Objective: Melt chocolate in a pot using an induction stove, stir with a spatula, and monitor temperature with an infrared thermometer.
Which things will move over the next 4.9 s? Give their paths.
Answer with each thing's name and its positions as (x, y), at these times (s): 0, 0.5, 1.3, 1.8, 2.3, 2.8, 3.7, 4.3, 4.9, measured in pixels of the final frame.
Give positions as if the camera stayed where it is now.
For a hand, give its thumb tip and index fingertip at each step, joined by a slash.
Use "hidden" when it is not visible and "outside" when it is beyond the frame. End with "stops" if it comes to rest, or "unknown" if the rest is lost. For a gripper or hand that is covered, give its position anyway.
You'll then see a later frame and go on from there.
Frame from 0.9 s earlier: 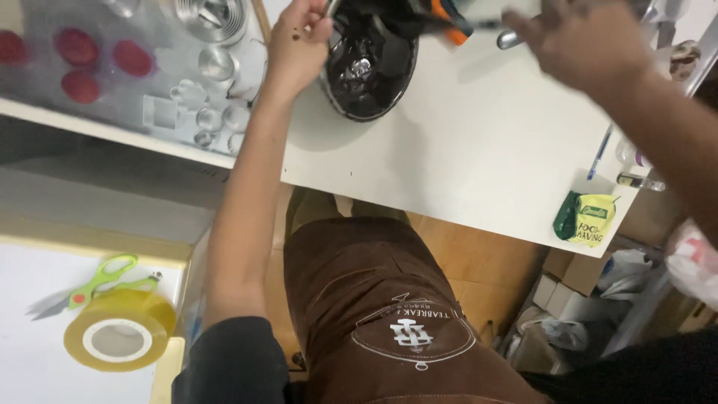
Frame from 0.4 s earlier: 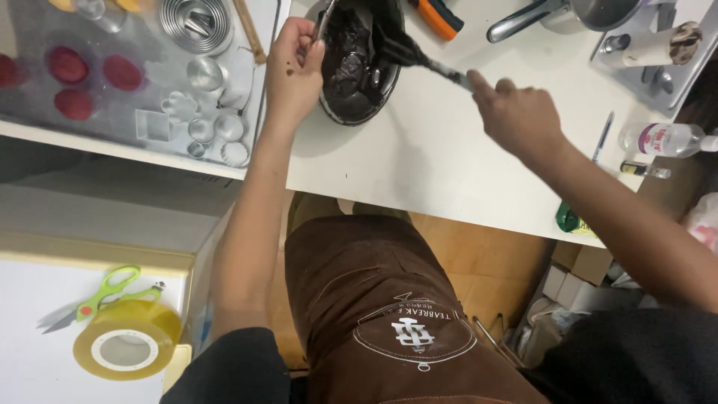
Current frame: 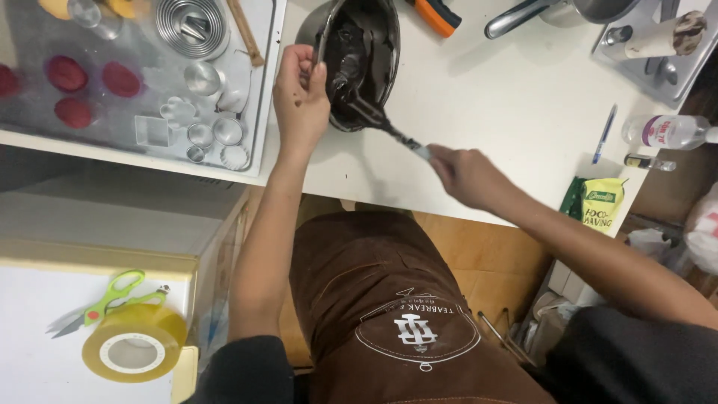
metal bowl of melted chocolate: (355, 62) (358, 69) (351, 63) (370, 72) (359, 59) (358, 62) (364, 62) (366, 57) (356, 54)
chocolate-coated spatula with pale handle: (399, 136) (386, 115) (392, 57) (402, 29) (401, 39) (399, 50) (406, 48) (403, 72) (408, 19)
left hand: (322, 68)/(318, 58) (313, 83)/(313, 67) (294, 43)/(296, 24) (326, 55)/(333, 36) (313, 46)/(318, 26) (312, 54)/(316, 35) (329, 58)/(334, 42) (330, 48)/(333, 30) (307, 40)/(312, 21)
right hand: (433, 161)/(423, 150) (414, 146)/(412, 153) (438, 47)/(416, 41) (443, 35)/(436, 25) unknown

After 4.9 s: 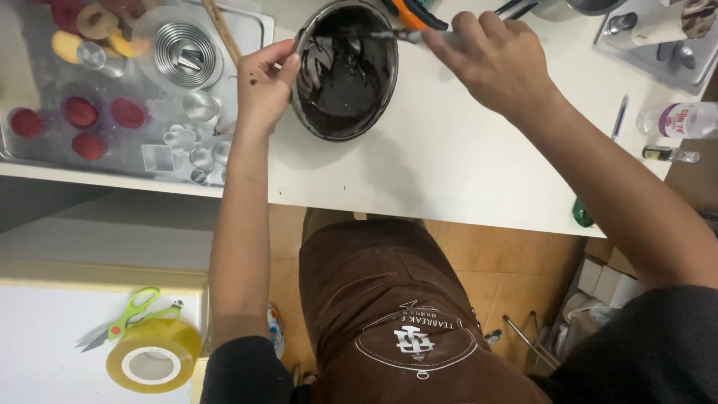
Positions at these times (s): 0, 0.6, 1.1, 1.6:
chocolate-coated spatula with pale handle: (389, 35) (394, 124) (405, 96) (391, 122)
left hand: (296, 63)/(300, 44) (306, 81)/(304, 62) (285, 81)/(282, 62) (297, 88)/(292, 70)
right hand: (456, 34)/(432, 21) (438, 144)/(428, 132) (446, 131)/(440, 103) (427, 144)/(417, 128)

